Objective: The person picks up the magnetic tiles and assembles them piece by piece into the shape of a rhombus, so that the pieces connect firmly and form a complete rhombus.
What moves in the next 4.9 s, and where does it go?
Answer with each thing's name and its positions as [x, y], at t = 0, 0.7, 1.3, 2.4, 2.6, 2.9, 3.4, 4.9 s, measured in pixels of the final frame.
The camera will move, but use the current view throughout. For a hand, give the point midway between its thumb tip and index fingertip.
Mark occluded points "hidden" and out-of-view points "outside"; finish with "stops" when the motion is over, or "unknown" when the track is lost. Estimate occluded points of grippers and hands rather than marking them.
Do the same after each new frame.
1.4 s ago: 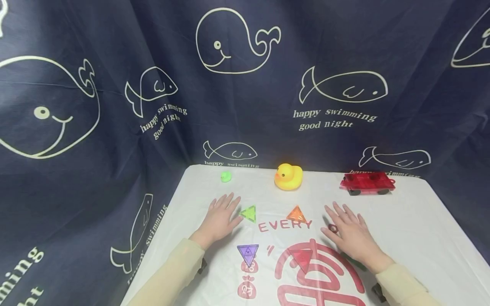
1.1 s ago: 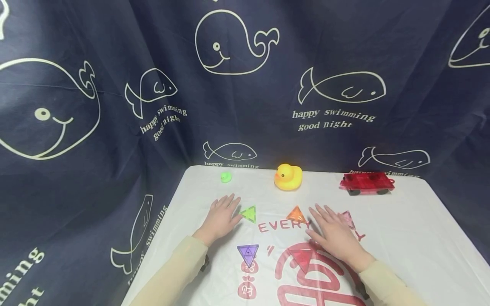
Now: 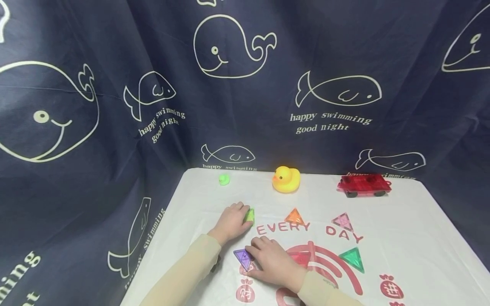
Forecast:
lime green triangular magnetic tile: [250, 216] [251, 217] [244, 218] [238, 224] [238, 225] [238, 226] [238, 226] [243, 225]
purple triangular magnetic tile: [243, 258] [244, 256] [254, 244] [255, 231] stops
left hand: [255, 215] [259, 217] [250, 220] [246, 226] [246, 228] [246, 229] [247, 231] [251, 233]
right hand: [250, 261] [250, 260] [259, 247] [259, 235] stops

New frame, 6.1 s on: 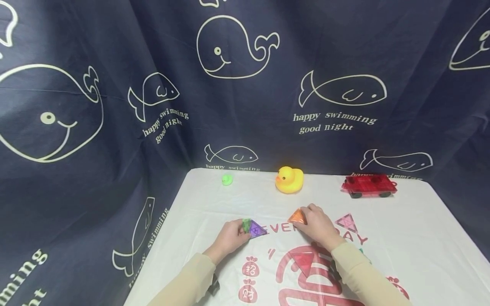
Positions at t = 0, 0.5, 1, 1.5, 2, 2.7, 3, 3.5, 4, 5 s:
orange triangular magnetic tile: [298, 217] [297, 217] [295, 217] [291, 216] [289, 215] [271, 217] [263, 218] [259, 218] stops
right hand: [302, 219] [301, 218] [299, 217] [297, 215] [293, 219] [278, 225] [270, 226] [264, 226] stops

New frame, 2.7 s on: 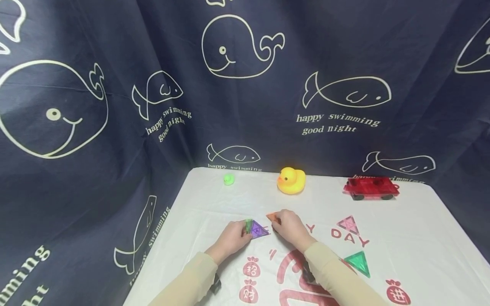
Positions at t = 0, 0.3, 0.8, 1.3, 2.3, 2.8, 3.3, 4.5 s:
orange triangular magnetic tile: [273, 218] [265, 218] [260, 219] [258, 221] [260, 222] stops
left hand: [256, 236] [256, 235] [257, 234] [258, 233] [258, 232] [258, 229] [258, 225] [301, 252]
right hand: [280, 225] [271, 227] [266, 226] [264, 226] [265, 229] [267, 230] [286, 228] [345, 220]

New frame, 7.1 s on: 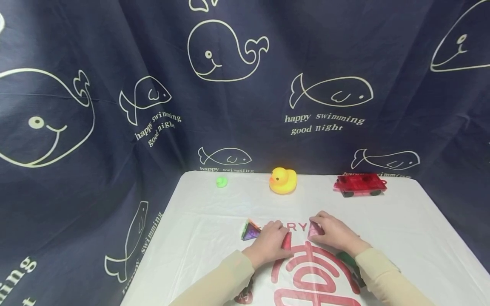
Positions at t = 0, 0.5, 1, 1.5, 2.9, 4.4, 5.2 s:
red triangular magnetic tile: [287, 241] [286, 237] [284, 235] [283, 231] stops
pink triangular magnetic tile: [315, 230] [309, 233] [304, 236] [301, 236] [294, 234] stops
dark green triangular magnetic tile: [346, 258] [346, 258] [346, 258] [346, 258] [346, 258] [348, 255] [338, 244]
right hand: [315, 232] [309, 236] [304, 237] [300, 238] [294, 235] [348, 257] [338, 247]

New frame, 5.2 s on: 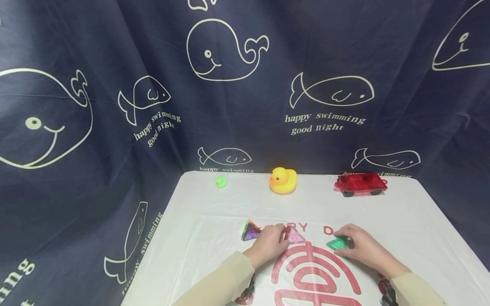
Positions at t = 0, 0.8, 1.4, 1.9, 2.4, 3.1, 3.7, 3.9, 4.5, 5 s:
dark green triangular magnetic tile: [338, 244] [319, 229] [307, 224] [300, 227] [300, 229] [302, 230] stops
left hand: [291, 239] [291, 238] [291, 240] [292, 240] [294, 238] [286, 226] [249, 209] [246, 214] [250, 224] [254, 227]
right hand: [339, 247] [321, 232] [311, 228] [307, 236] [305, 234] [302, 231] [308, 226] [304, 227] [299, 229] [303, 232]

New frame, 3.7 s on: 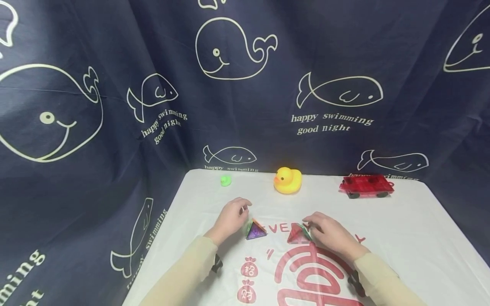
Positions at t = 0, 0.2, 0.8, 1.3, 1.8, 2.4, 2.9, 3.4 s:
lime green triangular magnetic tile: [250, 228] [250, 228] [249, 227] [252, 229] [258, 231] [263, 233] [270, 234] [275, 234]
purple triangular magnetic tile: [256, 231] [256, 231] [256, 231] [260, 231] [266, 231] [270, 231] [276, 233] [282, 233]
orange triangular magnetic tile: [259, 224] [259, 224] [258, 224] [262, 224] [265, 223] [267, 223] [271, 225] [277, 225]
pink triangular magnetic tile: [300, 238] [300, 238] [300, 238] [300, 238] [301, 239] [300, 239] [294, 238] [289, 236]
dark green triangular magnetic tile: [306, 231] [306, 231] [306, 232] [308, 234] [310, 236] [309, 237] [301, 236] [297, 236]
left hand: [254, 208] [251, 213] [255, 223] [258, 226] [264, 228] [269, 230] [277, 231] [283, 231]
right hand: [313, 226] [308, 228] [303, 230] [308, 232] [312, 237] [309, 236] [302, 234] [298, 234]

